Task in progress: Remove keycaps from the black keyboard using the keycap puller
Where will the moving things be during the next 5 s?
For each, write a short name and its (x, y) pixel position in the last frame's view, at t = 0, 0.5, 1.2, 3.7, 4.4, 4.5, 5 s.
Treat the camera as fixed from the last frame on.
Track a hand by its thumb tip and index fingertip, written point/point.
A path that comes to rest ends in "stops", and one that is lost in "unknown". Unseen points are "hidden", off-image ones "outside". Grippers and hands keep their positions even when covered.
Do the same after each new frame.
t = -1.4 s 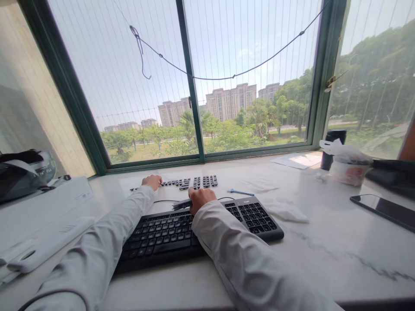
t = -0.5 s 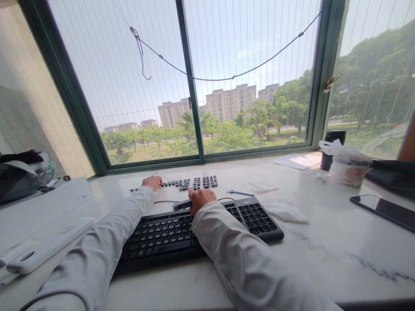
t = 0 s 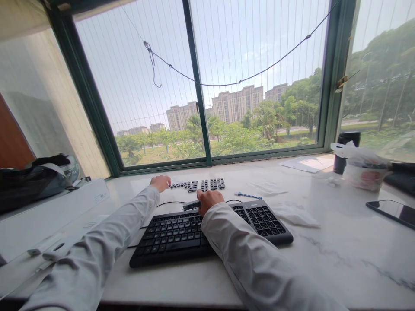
black keycap puller: (192, 206) (195, 205) (202, 183) (184, 194) (194, 189) stops
left hand: (169, 187)/(170, 185) (179, 196)/(179, 193) (181, 213)/(183, 212) (184, 223)/(185, 217) (181, 219)/(184, 217) (181, 219)/(183, 218) (180, 220)/(179, 219)
right hand: (202, 207)/(200, 199) (205, 206)/(201, 198) (191, 183)/(193, 194) (173, 199)/(177, 207) (182, 192)/(188, 199) stops

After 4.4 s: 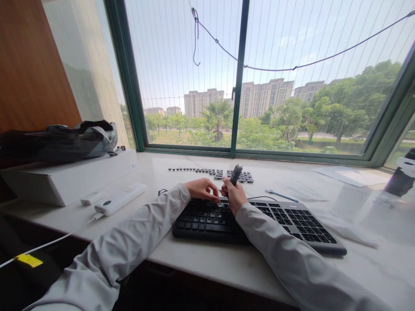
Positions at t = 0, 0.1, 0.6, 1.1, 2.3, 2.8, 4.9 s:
black keycap puller: (235, 177) (234, 177) (234, 177) (235, 177) (223, 180) (217, 185) (241, 181)
left hand: (219, 203)/(217, 202) (218, 204)/(216, 203) (218, 204)/(213, 203) (218, 204)/(213, 202) (217, 207)/(217, 201) (217, 203)/(219, 199) (220, 178)/(221, 175)
right hand: (222, 178)/(226, 186) (222, 178)/(226, 186) (220, 178)/(226, 187) (222, 177)/(227, 187) (214, 183)/(215, 193) (209, 188)/(208, 192) (228, 177)/(229, 185)

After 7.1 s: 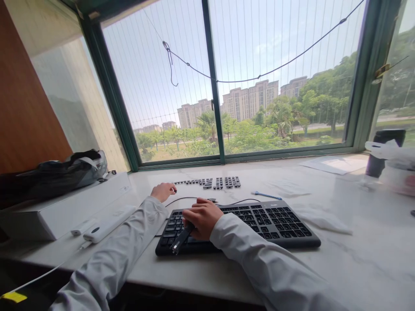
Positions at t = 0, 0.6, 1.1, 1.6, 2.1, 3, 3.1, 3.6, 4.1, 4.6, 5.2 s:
black keycap puller: (183, 238) (182, 240) (182, 240) (182, 239) (182, 240) (191, 220) (192, 216) (214, 183) (220, 180) (216, 185) (209, 188)
left hand: (175, 193)/(176, 192) (181, 184)/(180, 182) (184, 186)/(183, 183) (183, 185)/(184, 183) (184, 185)/(183, 182) (196, 196)/(193, 199) (195, 198)/(193, 202) (187, 211)/(186, 211) (187, 215)/(187, 213) (191, 215)/(192, 214) (200, 217)/(202, 216)
right hand: (186, 226)/(187, 222) (188, 230)/(186, 223) (187, 231)/(186, 223) (188, 231)/(187, 223) (188, 232)/(186, 223) (197, 213)/(194, 209) (199, 209)/(196, 206) (206, 187)/(211, 193) (207, 185)/(215, 190) (204, 189)/(210, 194) (198, 193)/(203, 199)

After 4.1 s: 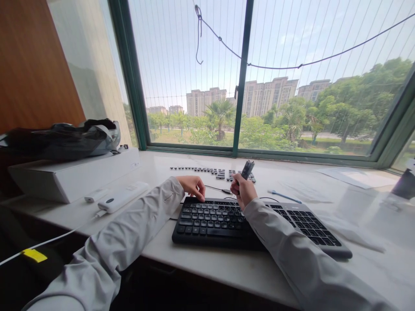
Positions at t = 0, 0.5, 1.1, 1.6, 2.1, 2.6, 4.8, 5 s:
black keycap puller: (246, 172) (241, 177) (234, 178) (232, 178) (234, 179) (235, 177) (225, 184) (227, 182)
black keyboard: (253, 224) (262, 227) stops
left hand: (204, 202)/(202, 200) (209, 203)/(208, 201) (220, 206)/(219, 205) stops
right hand: (231, 175)/(239, 182) (227, 179)/(233, 185) (221, 181)/(226, 189) (219, 181)/(223, 190) (220, 180)/(226, 189) (220, 179)/(226, 187) (216, 187)/(218, 196) (218, 185)/(219, 194)

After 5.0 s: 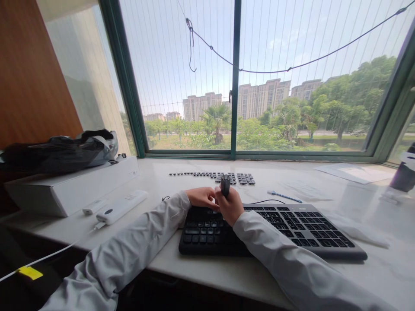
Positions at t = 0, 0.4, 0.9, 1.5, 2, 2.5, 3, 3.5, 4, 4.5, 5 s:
black keycap puller: (225, 186) (230, 183) (233, 182) (206, 212) (207, 210) (207, 212) (206, 213) (207, 213) (204, 212) (203, 215) (202, 216)
black keycap: hidden hidden (219, 194) (198, 177) (193, 182) (189, 186) (190, 184) (190, 180) (185, 176) hidden hidden
left hand: (220, 213)/(218, 210) (222, 206)/(220, 210) (221, 202)/(222, 200) (204, 180)/(203, 178) (194, 187)/(190, 184) (189, 184)/(188, 180) (190, 185)/(191, 183) (191, 182)/(192, 180) (187, 179)/(187, 177) (189, 176)/(189, 174) (190, 176)/(190, 174)
right hand: (217, 190)/(218, 199) (221, 186)/(222, 195) (224, 183)/(226, 193) (214, 210)/(211, 206) (215, 208)/(212, 205) (214, 209)/(212, 206) (214, 209)/(213, 207) (213, 210)/(212, 206) (213, 212)/(212, 206) stops

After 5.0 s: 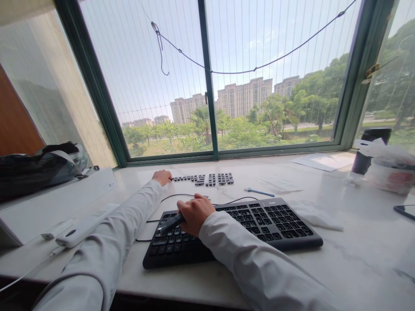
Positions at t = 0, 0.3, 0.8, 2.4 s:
black keycap puller: (171, 224) (171, 223) (171, 224) (206, 180)
left hand: (170, 181)/(171, 180) (171, 182)/(171, 180) (171, 181)/(172, 179) (184, 209)/(188, 207)
right hand: (182, 221)/(181, 214) (182, 221)/(182, 214) (182, 221)/(181, 214) (192, 182)/(200, 190)

